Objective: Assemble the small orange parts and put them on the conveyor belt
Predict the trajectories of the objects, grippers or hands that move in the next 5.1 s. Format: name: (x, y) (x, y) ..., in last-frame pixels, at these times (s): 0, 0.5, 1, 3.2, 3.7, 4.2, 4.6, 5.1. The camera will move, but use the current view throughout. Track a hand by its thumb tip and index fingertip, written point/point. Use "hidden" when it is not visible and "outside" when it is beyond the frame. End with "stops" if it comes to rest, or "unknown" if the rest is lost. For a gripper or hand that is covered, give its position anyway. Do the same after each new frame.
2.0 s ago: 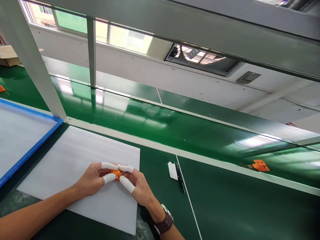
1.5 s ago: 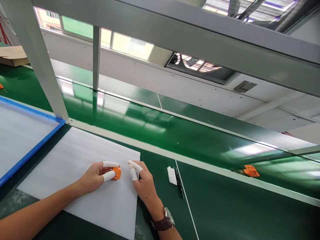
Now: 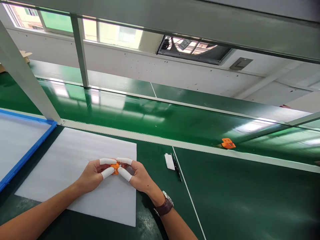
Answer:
small orange plastic case: (115, 167) (104, 167) (112, 166) (51, 116) stops
left hand: (115, 168)/(118, 162) (114, 174)/(115, 159) (112, 164)/(113, 155) (103, 174)/(107, 176) (102, 174)/(106, 178) (103, 174)/(109, 178) (106, 176)/(111, 172) (107, 176)/(112, 172)
right hand: (119, 169)/(115, 160) (124, 162)/(119, 157) (124, 162)/(119, 158) unknown

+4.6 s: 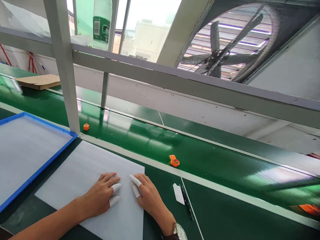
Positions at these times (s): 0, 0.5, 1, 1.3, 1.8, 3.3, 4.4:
small orange plastic case: (174, 161) (174, 161) (174, 161) (174, 161) (174, 161) (126, 182) (124, 180)
left hand: (115, 194)/(120, 191) (115, 195)/(120, 192) (115, 193)/(115, 196) (115, 192)/(120, 190) (137, 167)/(138, 165) (122, 182)/(127, 175) (123, 185)/(128, 177)
right hand: (140, 188)/(128, 179) (139, 185)/(130, 178) (132, 186)/(129, 183) (138, 181)/(133, 178) (137, 182)/(133, 176) (128, 183)/(126, 176) (127, 187)/(124, 180)

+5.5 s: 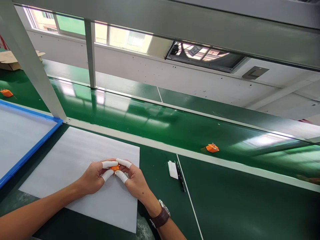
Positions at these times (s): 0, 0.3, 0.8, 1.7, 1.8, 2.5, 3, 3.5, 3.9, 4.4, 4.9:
small orange plastic case: (115, 168) (114, 168) (108, 170) (110, 169) (110, 168) (117, 122) (120, 121) stops
small orange plastic case: (213, 148) (213, 148) (213, 148) (213, 148) (213, 148) (213, 148) (213, 148) (213, 148) (208, 143) (216, 197) (94, 197)
left hand: (113, 172)/(121, 163) (114, 172)/(121, 163) (112, 170)/(120, 161) (109, 170)/(114, 158) (108, 169)/(113, 158) (114, 123)/(111, 117) (122, 129)/(122, 124) (157, 141)/(157, 135) (169, 137)/(163, 133) (132, 152)/(132, 144) (109, 165)/(113, 153)
right hand: (116, 171)/(115, 160) (117, 173)/(115, 161) (114, 170)/(114, 161) (126, 163)/(123, 161) (127, 163)/(124, 162) (129, 163)/(125, 163) (129, 162)/(126, 162) (129, 164)/(126, 163) (130, 168)/(126, 163) (129, 163)/(125, 161) (116, 171)/(116, 162)

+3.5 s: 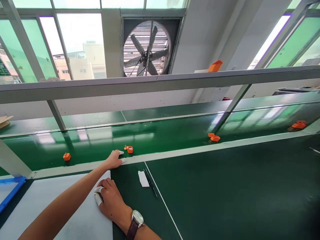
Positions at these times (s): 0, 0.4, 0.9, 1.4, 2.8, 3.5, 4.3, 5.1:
small orange plastic case: (130, 149) (129, 149) (78, 180) (26, 212) (51, 197) (53, 198) (57, 199) (76, 156)
left hand: (124, 160)/(124, 154) (131, 152)/(128, 150) (88, 180)/(92, 172) (73, 205)/(76, 189) (76, 211)/(84, 195) (74, 206)/(82, 194) (75, 208)/(78, 193) (82, 157)/(80, 154)
right hand: (100, 195)/(97, 195) (102, 199)/(98, 195) (99, 194)/(95, 194) (79, 207)/(77, 197) (78, 209)/(79, 197) (92, 200)/(84, 195) (93, 196)/(89, 195) (97, 197)/(91, 197)

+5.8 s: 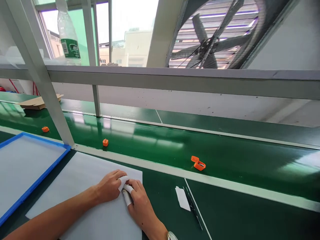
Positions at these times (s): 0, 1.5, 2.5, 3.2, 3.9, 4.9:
small orange plastic case: (198, 163) (198, 163) (198, 163) (198, 163) (144, 152) (113, 191)
left hand: (119, 184)/(129, 183) (118, 184)/(127, 184) (116, 186)/(126, 185) (116, 183)/(129, 182) (141, 155)/(138, 152) (111, 192)/(119, 184)
right hand: (131, 193)/(122, 189) (130, 193)/(120, 184) (130, 193)/(120, 185) (131, 188)/(126, 186) (130, 192)/(124, 190) (123, 194)/(121, 185)

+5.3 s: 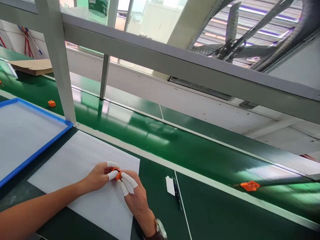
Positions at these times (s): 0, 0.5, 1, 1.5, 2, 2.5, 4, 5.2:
small orange plastic case: (117, 174) (118, 168) (118, 168) (127, 166) (127, 166) (129, 162) (94, 115) (94, 115)
left hand: (118, 172)/(122, 170) (120, 174)/(125, 168) (119, 176)/(124, 168) (119, 177)/(126, 170) (119, 177)/(120, 163) (119, 164)/(121, 155) (115, 171)/(119, 173) (112, 174)/(123, 168)
right hand: (123, 181)/(120, 172) (126, 178)/(123, 170) (123, 177)/(122, 166) (121, 176)/(120, 167) (130, 172)/(126, 167) (130, 172)/(126, 167) (130, 175)/(125, 168) (131, 177)/(122, 174)

